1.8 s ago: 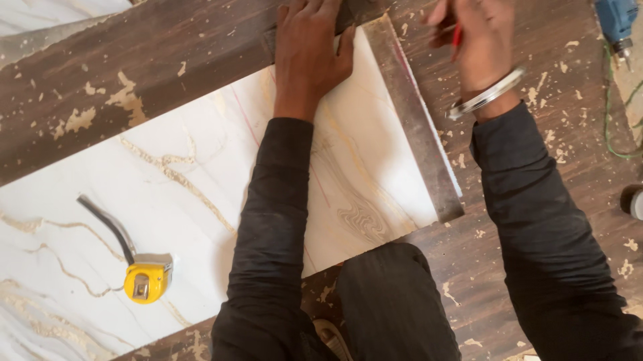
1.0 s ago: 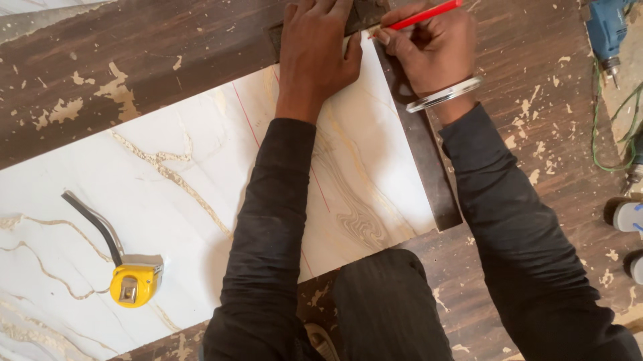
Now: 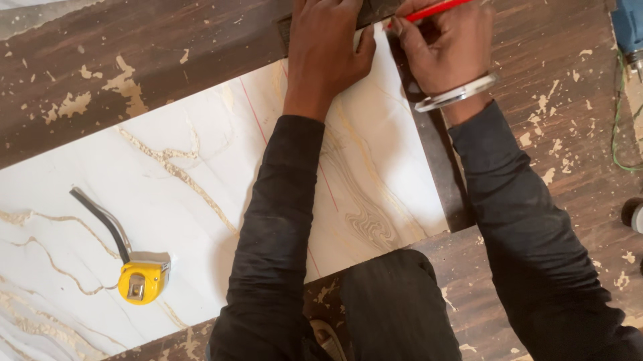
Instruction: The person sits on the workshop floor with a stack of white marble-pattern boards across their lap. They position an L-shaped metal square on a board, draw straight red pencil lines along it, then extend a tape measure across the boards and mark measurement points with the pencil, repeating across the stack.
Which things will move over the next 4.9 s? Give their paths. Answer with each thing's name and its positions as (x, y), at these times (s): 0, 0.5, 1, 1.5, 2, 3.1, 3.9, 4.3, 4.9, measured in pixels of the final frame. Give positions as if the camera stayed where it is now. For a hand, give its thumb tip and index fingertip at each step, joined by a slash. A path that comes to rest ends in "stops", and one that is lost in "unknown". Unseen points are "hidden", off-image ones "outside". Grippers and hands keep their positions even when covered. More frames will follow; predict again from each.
L-shaped metal square: (426, 125) (422, 109) (418, 93) (428, 119) (432, 117) (383, 119) (280, 202) (223, 214) (33, 290)
red pencil: (432, 10) (479, 168) (466, 105) (398, 10) (505, 236) (454, 317) (432, 137) (417, 116) (414, 109)
right hand: (408, 18)/(407, 18) (451, 158)/(447, 147) (438, 101)/(432, 97) outside/(402, 1) (496, 241)/(476, 244) (430, 326)/(426, 327) (432, 151)/(422, 169) (407, 129)/(411, 159) (408, 127)/(404, 145)

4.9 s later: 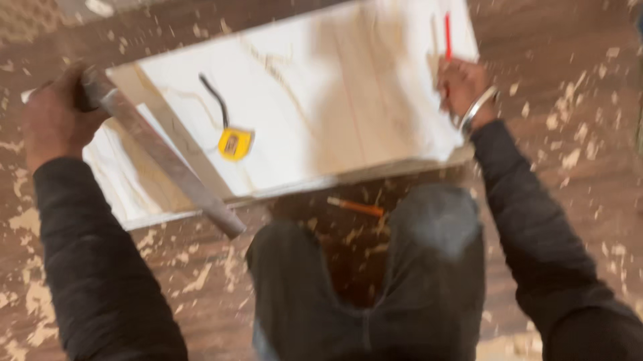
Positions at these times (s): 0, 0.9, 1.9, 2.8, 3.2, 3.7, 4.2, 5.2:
L-shaped metal square: (154, 145) (168, 175) (165, 126) (198, 308) (181, 307) stops
red pencil: (448, 45) (365, 90) (303, 77) (296, 89) (262, 105) (307, 110) (359, 91) (372, 106)
yellow tape measure: (235, 143) (235, 143) (316, 106) (300, 132) (268, 156) (282, 158) (269, 152) (275, 148)
left hand: (117, 114)/(95, 74) (137, 131)/(116, 101) (106, 132)/(60, 123) (212, 331)/(211, 344) (221, 221)/(189, 194) (294, 166)/(284, 149) (284, 150)/(265, 147) (290, 151)/(269, 148)
right hand: (442, 61)/(437, 77) (367, 105)/(381, 107) (311, 123)/(322, 90) (303, 148)/(308, 113) (276, 161)/(283, 131) (306, 151)/(330, 137) (360, 123)/(371, 120) (373, 129)/(388, 130)

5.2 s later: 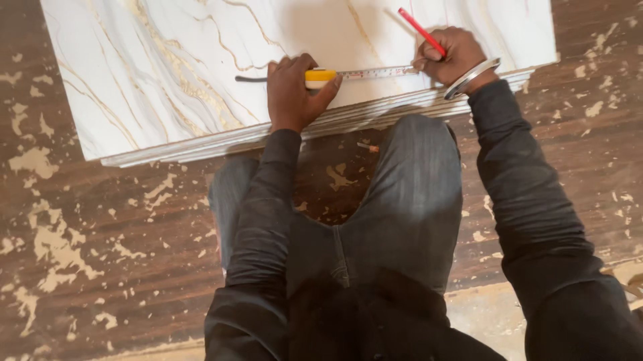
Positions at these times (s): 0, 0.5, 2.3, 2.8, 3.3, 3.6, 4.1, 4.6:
red pencil: (424, 33) (427, 34) (439, 20) (440, 21) (439, 22) (437, 30) (449, 50) (444, 36)
yellow tape measure: (320, 77) (221, 98) (47, 151) (76, 132) (70, 147) (68, 154) (71, 156) (67, 152)
left hand: (338, 78)/(315, 75) (241, 93)/(215, 82) (56, 137)/(51, 128) unknown
right hand: (420, 60)/(439, 59) (425, 60)/(439, 61) (434, 50)/(443, 57) (432, 52)/(444, 59) (432, 53)/(444, 60) (428, 56)/(447, 60) stops

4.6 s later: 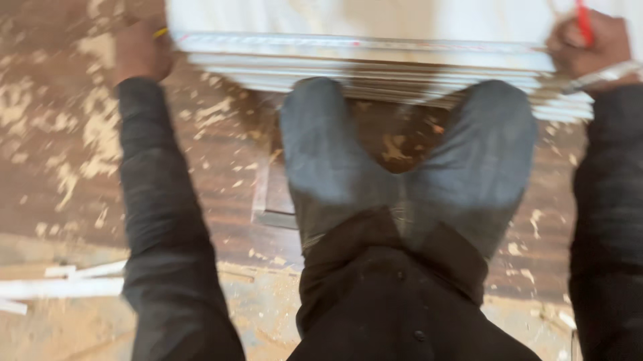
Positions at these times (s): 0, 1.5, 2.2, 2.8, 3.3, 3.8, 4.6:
yellow tape measure: (161, 33) (164, 36) (164, 37) (164, 38) (171, 56) (167, 46) (163, 41)
left hand: (165, 33)/(169, 18) (173, 43)/(171, 12) (174, 43)/(173, 12) (173, 43)/(172, 11) (170, 49)/(176, 34) (169, 48)/(159, 34) (167, 39)/(167, 29)

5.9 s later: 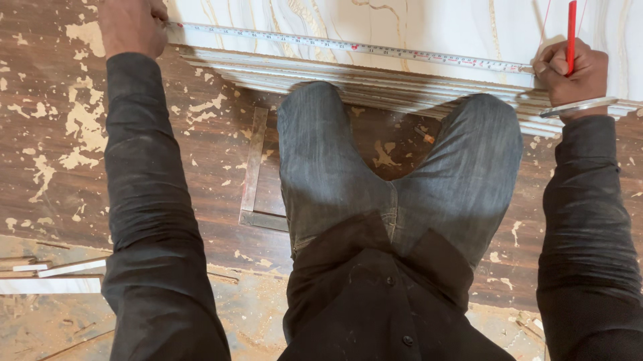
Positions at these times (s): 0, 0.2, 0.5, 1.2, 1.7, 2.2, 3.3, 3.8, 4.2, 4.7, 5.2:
red pencil: (572, 38) (571, 37) (570, 40) (567, 54) (568, 52) (572, 56) (570, 66) (566, 62) (564, 67) (569, 66) (591, 78)
yellow tape measure: (163, 28) (158, 43) (158, 44) (158, 45) (164, 41) (170, 35) (178, 33) (181, 31) (185, 31) (183, 35) (175, 33)
left hand: (158, 9)/(169, 13) (156, 5)/(171, 7) (158, 18)/(177, 10) (156, 17)/(176, 10) (163, 20)/(174, 17) (162, 22)/(176, 19) (174, 18)/(173, 23) (179, 17)/(176, 20) (182, 19)/(181, 20) (183, 19)/(183, 18) (180, 14)/(186, 19)
right hand: (540, 66)/(565, 83) (539, 67)/(563, 84) (538, 67)/(563, 84) (537, 68)/(562, 86) (536, 65)/(562, 83) (537, 61)/(561, 83) (536, 59)/(548, 78) (532, 61)/(536, 70) (533, 65)/(538, 70) (534, 61)/(556, 80) (605, 63)/(572, 78)

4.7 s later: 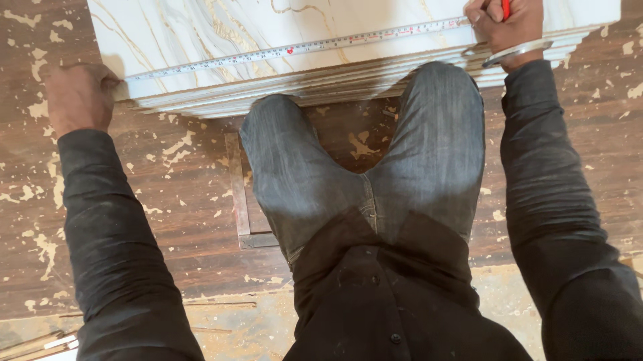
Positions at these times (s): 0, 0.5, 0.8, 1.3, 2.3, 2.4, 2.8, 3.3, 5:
red pencil: (505, 8) (531, 14) (519, 21) (512, 22) (512, 28) (511, 29) (525, 36) (520, 44) (511, 42)
right hand: (471, 13)/(496, 26) outside/(512, 19) (530, 2)/(497, 25) (513, 9)/(483, 31) (516, 14)/(486, 22) (516, 19)/(486, 24) (532, 24)/(499, 25) (517, 42)/(491, 32) (503, 40)/(483, 27)

